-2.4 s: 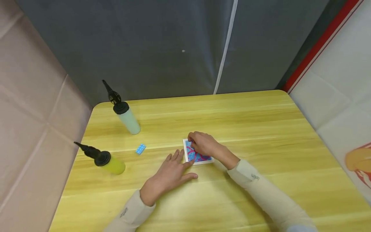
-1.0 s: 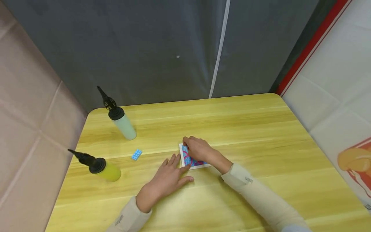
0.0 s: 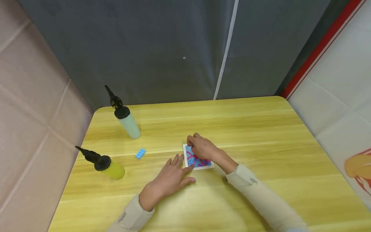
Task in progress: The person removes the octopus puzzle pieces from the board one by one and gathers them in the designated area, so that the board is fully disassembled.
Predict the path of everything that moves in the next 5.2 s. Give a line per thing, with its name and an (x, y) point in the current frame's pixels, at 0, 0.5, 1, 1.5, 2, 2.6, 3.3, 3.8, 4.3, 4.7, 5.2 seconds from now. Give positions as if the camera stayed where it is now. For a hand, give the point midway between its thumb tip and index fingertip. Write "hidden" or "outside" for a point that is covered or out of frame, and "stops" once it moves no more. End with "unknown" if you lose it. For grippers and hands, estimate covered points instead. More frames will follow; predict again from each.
blue corner puzzle piece with pink tip: (188, 150) (188, 150) (188, 150) (189, 149) (189, 147) (193, 145) (198, 144) (202, 144) (206, 142) (210, 142) (213, 143)

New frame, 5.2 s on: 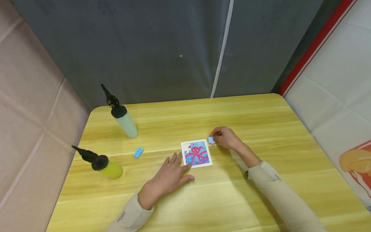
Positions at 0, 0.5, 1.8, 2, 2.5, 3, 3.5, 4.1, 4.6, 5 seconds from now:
right hand: (212, 138) (213, 138) (197, 144) (195, 146) (190, 149) (190, 148) (191, 145) stops

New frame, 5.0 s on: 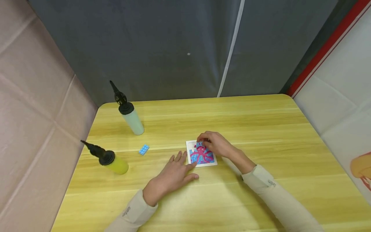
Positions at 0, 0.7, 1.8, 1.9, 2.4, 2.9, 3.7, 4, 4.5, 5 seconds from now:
blue and pink edge puzzle piece: (199, 145) (199, 145) (199, 145) (199, 145) (200, 143) (204, 143) (211, 142) (213, 142) (216, 141) (220, 140)
right hand: (199, 144) (200, 143) (200, 143) (200, 143) (201, 141) (206, 141) (212, 140) (214, 140) (217, 139) (221, 139)

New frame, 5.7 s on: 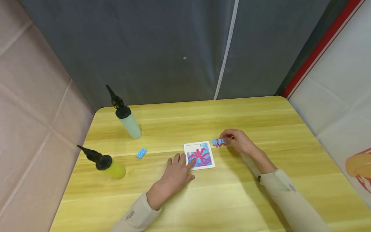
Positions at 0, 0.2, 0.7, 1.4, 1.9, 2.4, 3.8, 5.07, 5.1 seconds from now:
right hand: (223, 140) (224, 139) (227, 138) (228, 137) (223, 138) (214, 140) (204, 149) (207, 142) (207, 142)

